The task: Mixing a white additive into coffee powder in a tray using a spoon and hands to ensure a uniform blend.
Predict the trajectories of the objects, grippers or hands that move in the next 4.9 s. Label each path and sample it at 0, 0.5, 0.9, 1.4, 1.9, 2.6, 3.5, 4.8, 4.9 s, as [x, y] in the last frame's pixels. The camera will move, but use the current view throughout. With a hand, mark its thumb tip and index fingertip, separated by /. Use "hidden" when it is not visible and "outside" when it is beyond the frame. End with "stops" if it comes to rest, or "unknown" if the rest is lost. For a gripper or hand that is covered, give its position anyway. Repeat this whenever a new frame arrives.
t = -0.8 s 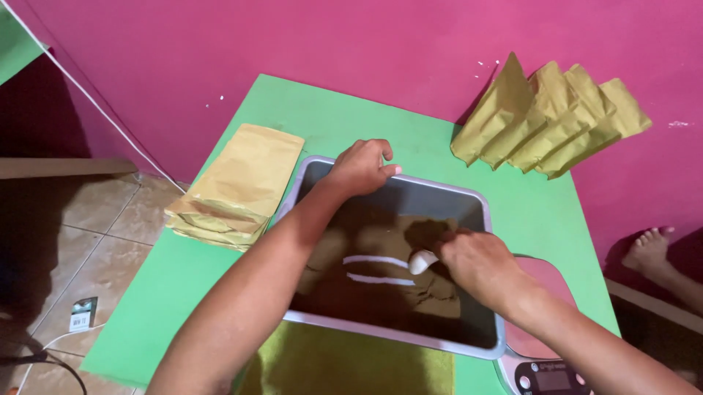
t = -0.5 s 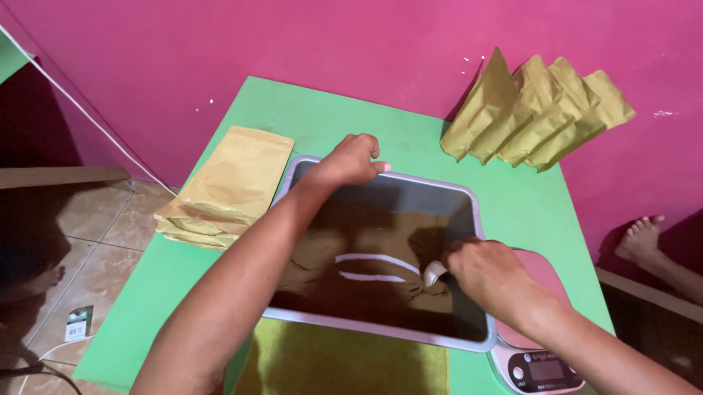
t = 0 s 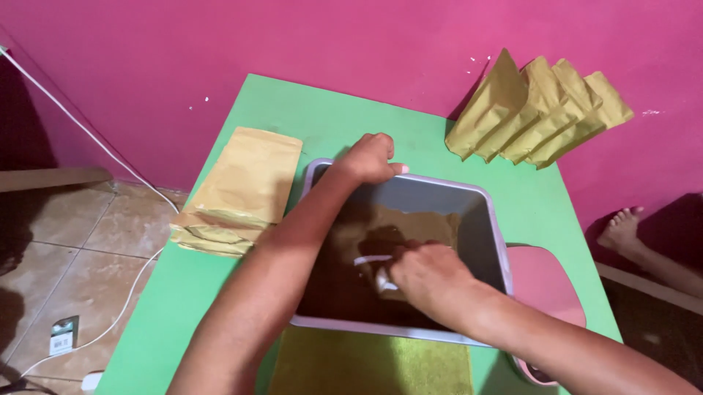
white plastic spoon: [386, 276] [357, 254] [426, 254] [448, 291] [371, 289] hidden hidden [436, 205] [427, 208]
gray plastic tray of coffee powder: [400, 251] [401, 254] [395, 251] [386, 257] [398, 254] [400, 255] [393, 252] stops
left hand: [404, 170]/[389, 160] [403, 169]/[387, 158] [402, 169]/[390, 162] [399, 170]/[386, 163] [402, 171]/[389, 161] [404, 173]/[384, 168] [400, 170]/[394, 170] [412, 166]/[403, 167] [410, 165]/[400, 168]
right hand: [404, 268]/[405, 277] [379, 244]/[380, 255] [450, 250]/[455, 261] [461, 300]/[467, 295] [375, 277]/[381, 290] [437, 275]/[444, 280] [435, 266]/[443, 268] [454, 202]/[453, 218] [445, 204]/[444, 218]

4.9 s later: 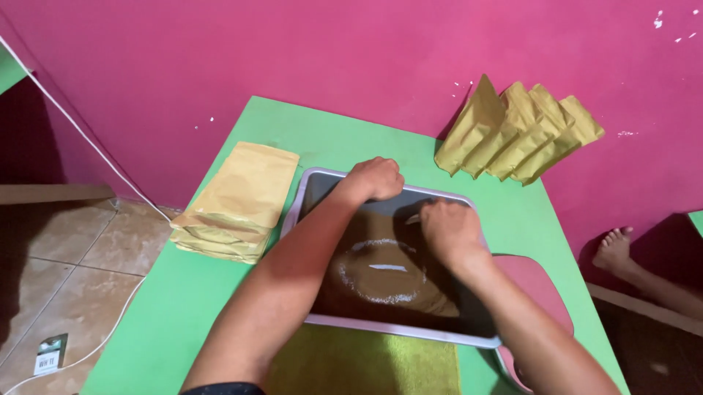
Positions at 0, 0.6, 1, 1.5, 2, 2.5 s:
white plastic spoon: [417, 218] [415, 209] [403, 215] [392, 210] [404, 267] [409, 231]
left hand: [400, 178]/[392, 182] [419, 176]/[402, 180] [421, 176]/[401, 180] [415, 176]/[398, 182] [408, 184]/[395, 188] [411, 182]/[397, 187]
right hand: [434, 215]/[433, 228] [437, 219]/[435, 221] [423, 220]/[422, 228] [413, 231]/[406, 222] [412, 267]/[409, 273] [418, 234]/[427, 238]

